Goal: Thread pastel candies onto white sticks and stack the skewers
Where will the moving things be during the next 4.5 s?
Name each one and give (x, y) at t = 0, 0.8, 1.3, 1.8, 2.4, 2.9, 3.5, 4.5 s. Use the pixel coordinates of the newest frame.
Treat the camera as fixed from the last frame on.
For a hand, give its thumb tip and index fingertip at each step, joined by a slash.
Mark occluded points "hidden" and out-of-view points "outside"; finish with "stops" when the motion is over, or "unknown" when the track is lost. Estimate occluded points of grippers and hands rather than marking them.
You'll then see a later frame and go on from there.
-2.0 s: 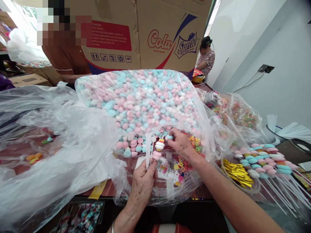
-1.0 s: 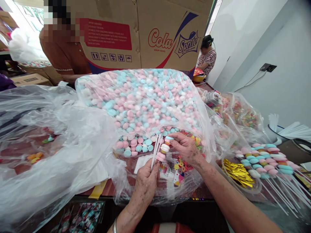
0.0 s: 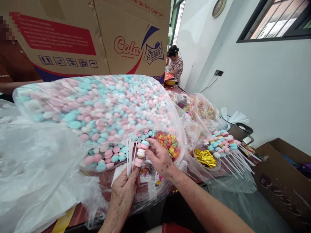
candy skewer with white middle candy: (141, 154) (141, 154) (139, 153) (143, 152) (145, 152) (183, 144) (215, 137) hidden
left hand: (140, 166)/(137, 179) (140, 167)/(140, 176) (139, 167)/(138, 178) (142, 165)/(139, 173) (145, 168)/(141, 177) (144, 165)/(141, 169) (143, 166)/(140, 170) (143, 168)/(142, 172)

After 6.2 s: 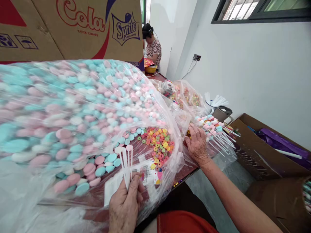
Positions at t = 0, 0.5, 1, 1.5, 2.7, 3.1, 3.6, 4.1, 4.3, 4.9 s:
bunch of white sticks: (127, 168) (122, 167) (123, 169) (125, 169) (111, 175) (117, 175) (117, 174) (117, 175) (117, 175) (130, 168)
candy skewer with blue middle candy: hidden hidden hidden hidden (123, 163) (127, 168) (128, 166) (127, 165) (128, 163) (139, 158)
clear bowl of gold twist ties: (190, 137) (199, 138) (198, 145) (198, 145) (201, 146) stops
left hand: (142, 174)/(141, 181) (140, 172)/(138, 185) (138, 174)/(138, 179) (135, 176)/(141, 183) (125, 179)/(132, 189) (129, 178)/(134, 185) (131, 177)/(134, 184) (130, 178)/(134, 183) (130, 177)/(134, 182) (136, 178)/(139, 191)
right hand: (187, 137)/(187, 126) (204, 130)/(201, 124) (196, 130)/(192, 128) (193, 131)/(189, 132) (120, 153)/(111, 154) (141, 140)/(133, 140) (138, 150)/(136, 151) (136, 155)/(130, 156) (133, 161)/(127, 161) (141, 141)/(139, 139)

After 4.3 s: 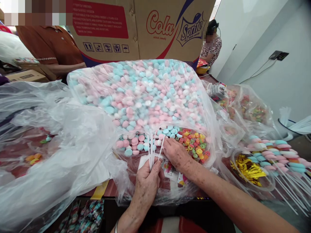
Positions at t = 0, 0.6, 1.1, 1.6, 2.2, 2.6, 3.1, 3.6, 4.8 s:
bunch of white sticks: (152, 152) (162, 153) (161, 151) (156, 151) (155, 151) (155, 152) (155, 152) (155, 151) (162, 153)
candy skewer with blue middle candy: (161, 148) (171, 148) (170, 147) (163, 150) (163, 152) (163, 152) (163, 153) (163, 152) (167, 157)
left hand: (161, 160)/(162, 165) (164, 163)/(164, 174) (164, 162)/(164, 173) (163, 161)/(162, 174) (163, 161)/(163, 171) (162, 160)/(163, 168) (162, 162)/(164, 165) (162, 162)/(164, 164) (166, 163)/(165, 177)
right hand: (164, 148)/(159, 146) (178, 133)/(175, 131) (173, 138)/(170, 134) (165, 152)/(156, 146) (193, 145)/(191, 148) (184, 146)/(179, 146) (182, 149)/(181, 152) (183, 148)/(182, 150) (173, 157)/(164, 153)

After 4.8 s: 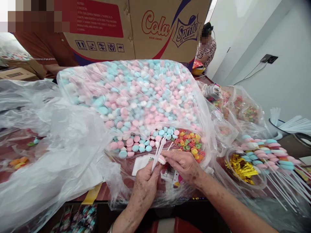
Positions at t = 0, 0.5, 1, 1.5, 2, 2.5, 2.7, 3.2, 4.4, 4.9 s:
bunch of white sticks: (158, 154) (148, 152) (148, 152) (148, 153) (155, 153) (153, 153) (153, 152) (150, 151) (160, 154) (157, 152)
candy skewer with blue middle candy: (163, 159) (157, 152) (157, 152) (157, 153) (162, 154) (161, 151) (158, 152) (159, 150) (167, 154) (163, 153)
left hand: (162, 165)/(161, 179) (157, 161)/(156, 169) (157, 161)/(156, 171) (157, 161)/(156, 171) (160, 164)/(160, 176) (158, 162)/(158, 173) (158, 161)/(156, 176) (157, 161)/(157, 174) (162, 164)/(160, 178) (160, 163)/(159, 177)
right hand: (169, 158)/(159, 154) (171, 140)/(166, 141) (164, 142)/(162, 143) (166, 141)/(164, 139) (170, 137)/(170, 133) (167, 145)/(160, 140) (163, 154)/(155, 145) unknown

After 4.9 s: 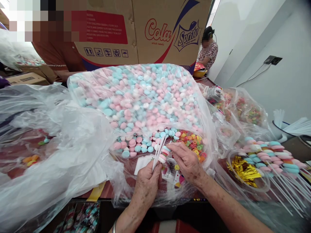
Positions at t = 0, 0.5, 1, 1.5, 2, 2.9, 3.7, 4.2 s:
bunch of white sticks: (158, 153) (151, 153) (151, 152) (148, 152) (148, 152) (146, 152) (148, 151) (156, 153)
candy skewer with blue middle candy: (164, 153) (161, 150) (161, 149) (158, 148) (158, 148) (157, 147) (158, 148) (165, 148)
left hand: (162, 164)/(160, 177) (159, 162)/(159, 174) (158, 162)/(158, 175) (156, 161)/(156, 173) (157, 162)/(156, 173) (156, 161)/(155, 173) (157, 161)/(156, 174) (161, 163)/(159, 179)
right hand: (174, 152)/(165, 147) (179, 136)/(177, 137) (173, 145)/(170, 146) (172, 139)/(169, 140) (171, 141)/(170, 143) (167, 141)/(167, 143) (166, 144)/(164, 146) (171, 135)/(169, 132)

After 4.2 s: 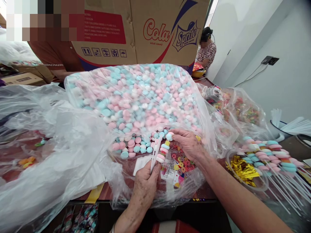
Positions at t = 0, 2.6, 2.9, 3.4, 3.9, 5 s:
bunch of white sticks: (155, 153) (152, 152) (159, 154) (148, 155) stops
candy skewer with blue middle candy: (165, 148) hidden (248, 142) stops
left hand: (160, 164)/(159, 179) (161, 160)/(158, 167) (162, 163)/(162, 176) (158, 161)/(158, 163) (158, 162)/(157, 171) (156, 162)/(155, 173)

